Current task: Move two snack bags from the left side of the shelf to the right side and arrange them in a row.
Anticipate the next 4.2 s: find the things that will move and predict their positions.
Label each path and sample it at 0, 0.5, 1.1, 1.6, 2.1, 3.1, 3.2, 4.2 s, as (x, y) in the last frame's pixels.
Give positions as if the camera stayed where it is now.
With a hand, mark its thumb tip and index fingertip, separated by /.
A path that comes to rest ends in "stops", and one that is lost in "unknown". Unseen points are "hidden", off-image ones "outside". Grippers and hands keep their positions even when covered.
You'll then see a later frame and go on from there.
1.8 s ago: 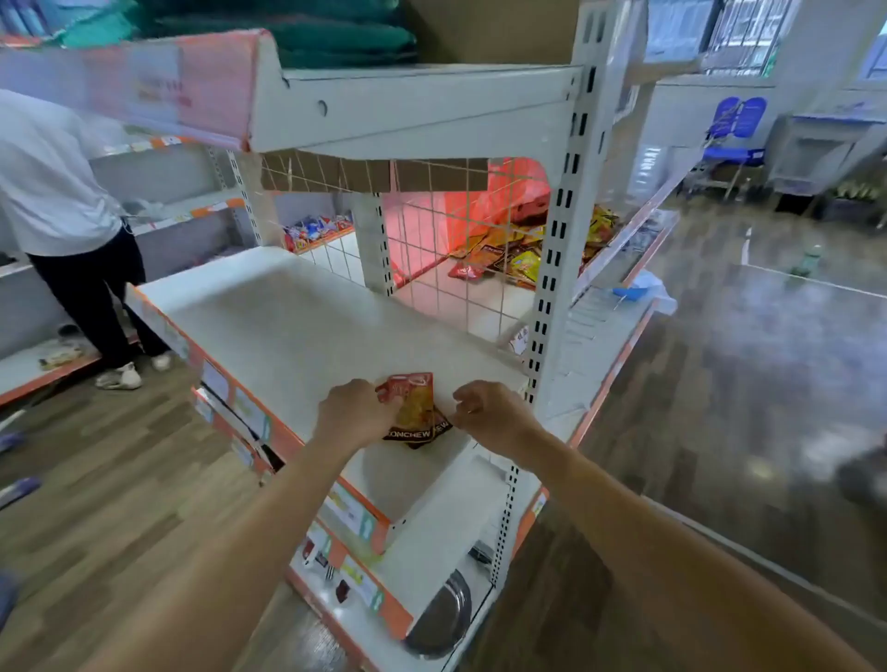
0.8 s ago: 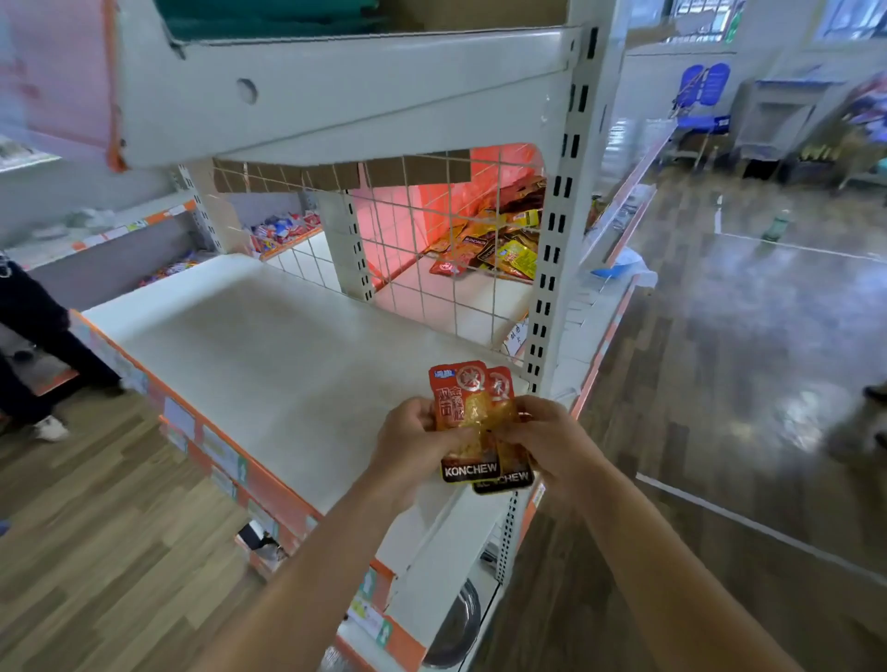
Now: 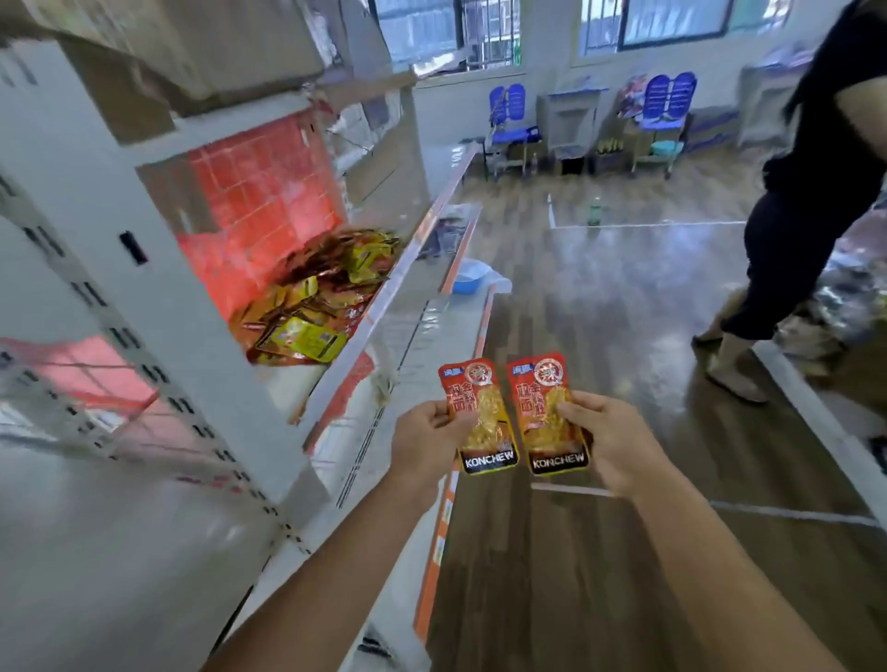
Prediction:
red KONCHEW snack bag: (478, 416) (570, 316) (579, 227) (588, 185) (563, 164) (519, 143) (510, 143) (435, 146)
red KONCHEW snack bag: (547, 414) (625, 317) (617, 235) (613, 189) (588, 161) (535, 138) (524, 138) (439, 141)
left hand: (476, 415)/(473, 412) (570, 315)/(563, 313) (579, 227)/(576, 224) (588, 186)/(586, 183) (564, 163)/(559, 165) (519, 143)/(516, 143) (510, 143)/(507, 144) (435, 145)/(433, 145)
right hand: (551, 407)/(544, 400) (630, 315)/(624, 310) (624, 237)/(619, 232) (618, 193)/(615, 188) (591, 164)/(589, 161) (538, 141)/(535, 138) (528, 140)/(525, 137) (442, 141)/(438, 141)

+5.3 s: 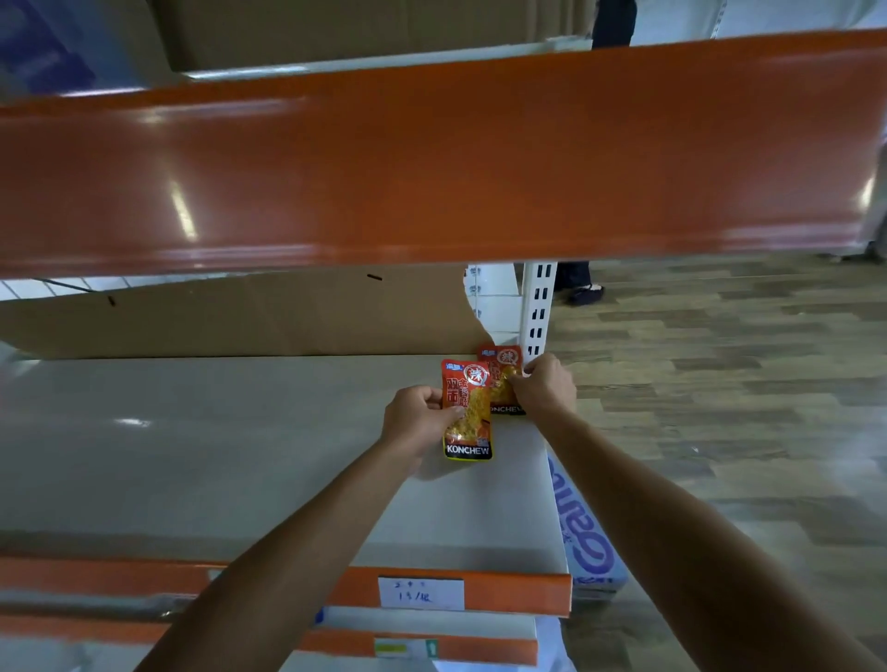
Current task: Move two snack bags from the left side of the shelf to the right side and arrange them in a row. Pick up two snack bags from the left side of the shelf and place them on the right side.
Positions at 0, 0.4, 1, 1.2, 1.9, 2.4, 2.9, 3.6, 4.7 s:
red KONCHEW snack bag: (467, 410) (499, 398) (504, 397) (503, 395) (505, 393) (505, 393) hidden hidden hidden
red KONCHEW snack bag: (504, 380) (515, 375) (504, 355) (504, 355) hidden hidden hidden hidden hidden
left hand: (464, 409)/(453, 400) (496, 394)/(473, 379) (500, 387)/(485, 387) (499, 387)/(483, 390) (412, 393)/(399, 373) (148, 463)/(142, 439) outside outside outside
right hand: (510, 372)/(520, 381) (540, 391)/(527, 398) (519, 382)/(523, 376) (517, 380)/(521, 376) (433, 388)/(430, 379) (166, 462)/(170, 441) outside outside outside

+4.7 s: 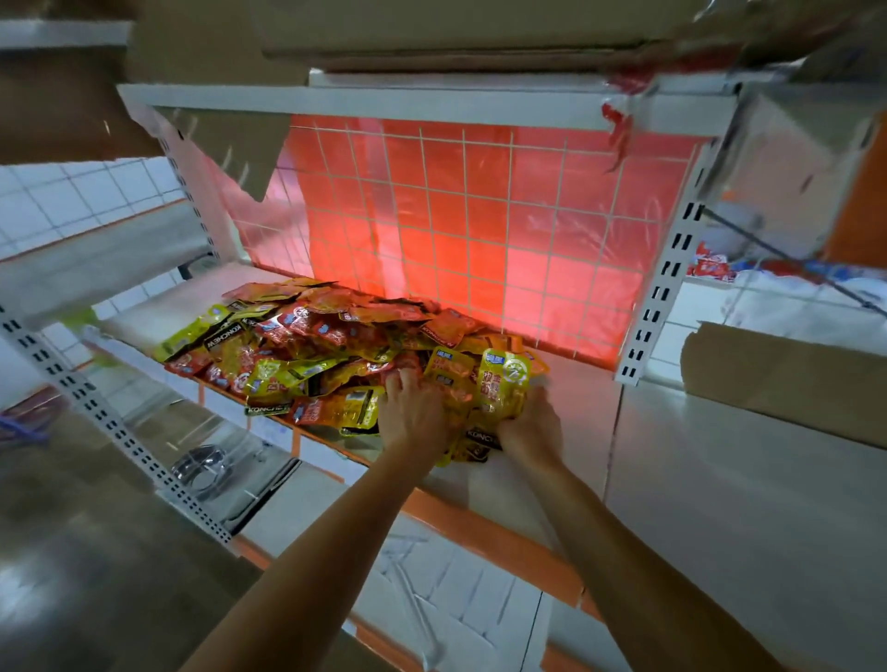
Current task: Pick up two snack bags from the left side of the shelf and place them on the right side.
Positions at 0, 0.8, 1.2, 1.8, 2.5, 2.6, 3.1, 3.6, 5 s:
yellow KONCHEW snack bag: (449, 377) (625, 419) (722, 458) (755, 469) (790, 471) (791, 472) (800, 472) (798, 471) (791, 468)
yellow KONCHEW snack bag: (503, 388) (671, 425) (770, 462) (770, 451) (778, 425) stops
yellow KONCHEW snack bag: hidden (516, 404) (516, 404) (516, 404) (516, 404) (516, 404) (516, 404) (516, 404) (540, 401)
left hand: (461, 414)/(429, 390) (598, 395)/(600, 404) (703, 450)/(694, 429) (728, 456)/(743, 436) (775, 463)/(777, 441) (779, 463)/(779, 440) (792, 468)/(785, 444) (795, 461)/(775, 438) (502, 413)/(457, 385)
right hand: (504, 420)/(523, 399) (704, 436)/(690, 448) (812, 470)/(796, 462) (827, 467)/(795, 440) (830, 465)/(815, 465) (833, 469)/(813, 475) (829, 468)/(818, 474) (824, 459)/(813, 438) (509, 394)/(511, 396)

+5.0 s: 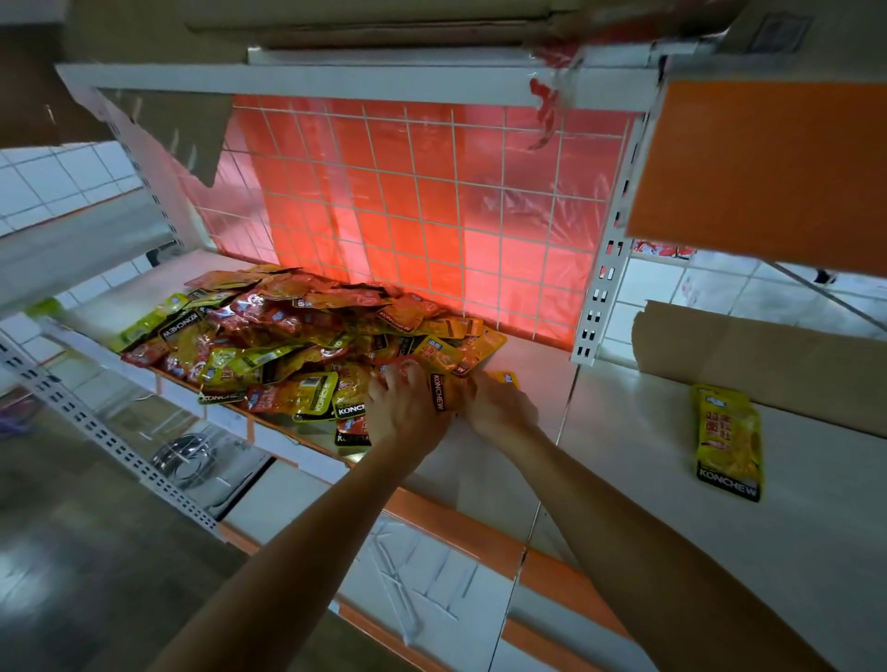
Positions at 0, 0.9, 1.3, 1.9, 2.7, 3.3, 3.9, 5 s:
red KONCHEW snack bag: (427, 388) (499, 374) (551, 412) (659, 445) (696, 462) (707, 465) (792, 486) outside
yellow KONCHEW snack bag: (496, 384) (532, 431) (583, 446) (721, 469) (736, 465) (730, 464) (761, 462) (761, 462)
left hand: (454, 396)/(411, 370) (483, 382)/(481, 352) (551, 389)/(535, 379) (636, 425)/(633, 416) (666, 436)/(663, 427) (673, 436)/(670, 431) (731, 450)/(732, 450) outside
right hand: (460, 377)/(466, 380) (536, 432)/(555, 396) (585, 427)/(591, 430) (741, 462)/(742, 449) (754, 455)/(753, 449) (756, 454)/(768, 455) (819, 470)/(790, 463) outside

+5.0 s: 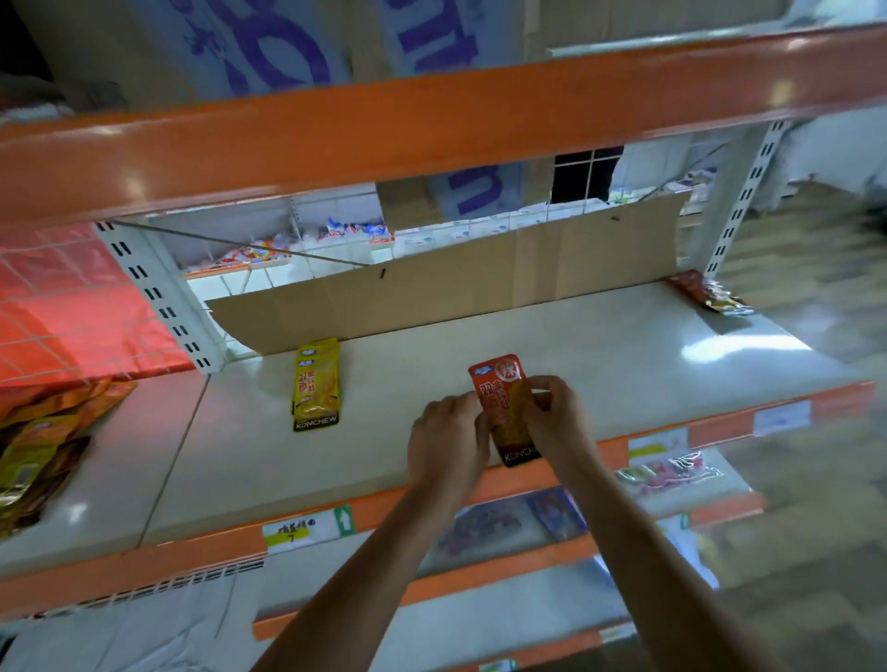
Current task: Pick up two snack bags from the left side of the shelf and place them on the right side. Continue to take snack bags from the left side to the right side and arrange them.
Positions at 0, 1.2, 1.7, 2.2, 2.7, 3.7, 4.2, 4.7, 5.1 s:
red KONCHEW snack bag: (506, 409) (744, 299) (739, 297) (742, 297) (739, 297) (750, 299) hidden hidden hidden
left hand: (484, 410)/(479, 402) (728, 340)/(710, 316) (723, 320)/(702, 299) (705, 311)/(691, 284) (711, 316)/(702, 286) (617, 332)/(612, 300) (402, 400)/(388, 381) (186, 474)/(161, 455) (47, 479)/(9, 467)
right hand: (521, 390)/(519, 382) (739, 299)/(737, 291) (737, 294)/(732, 289) (736, 295)/(733, 289) (728, 297)/(729, 290) (627, 331)/(624, 306) (416, 412)/(407, 382) (205, 475)/(204, 453) (80, 462)/(81, 449)

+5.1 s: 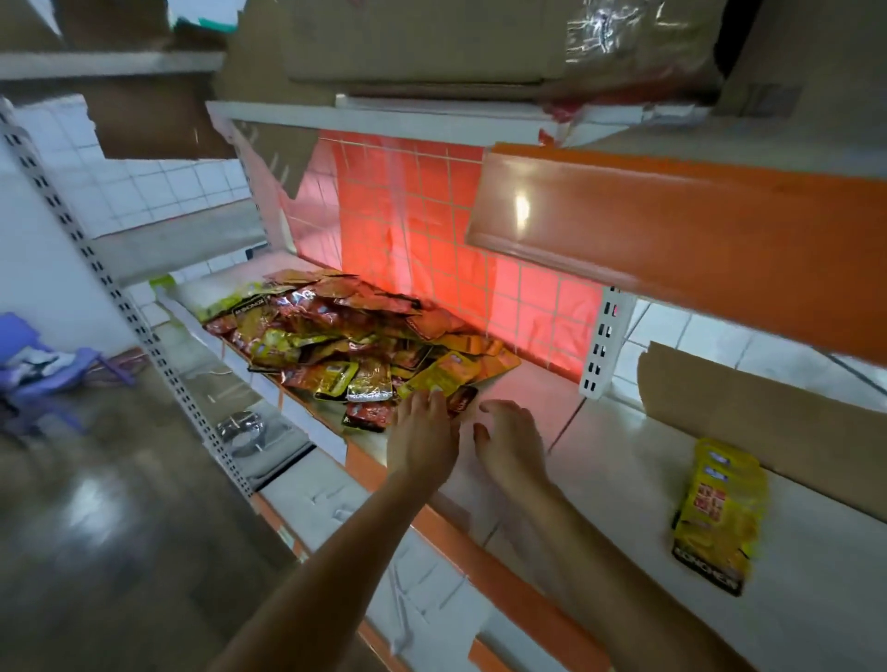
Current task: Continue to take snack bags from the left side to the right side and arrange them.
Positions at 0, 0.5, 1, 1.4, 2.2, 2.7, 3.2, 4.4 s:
yellow KONCHEW snack bag: (439, 377) (448, 365) (438, 368) (474, 383) (643, 496) (646, 499) (672, 525) (707, 577)
yellow KONCHEW snack bag: (492, 366) (486, 358) (487, 372) (523, 407) (716, 535) (718, 541) (729, 546) (730, 504)
left hand: (454, 419)/(438, 389) (454, 384)/(442, 358) (439, 373)/(434, 383) (451, 371)/(460, 378) (644, 498)/(638, 483) (635, 480)/(630, 476) (650, 490)/(657, 500) (694, 539)/(686, 531)
right hand: (480, 424)/(481, 409) (485, 361)/(489, 367) (482, 364)/(503, 375) (531, 392)/(525, 403) (731, 550)/(728, 536) (744, 561)/(742, 548) (747, 552)/(746, 561) (768, 566)/(763, 548)

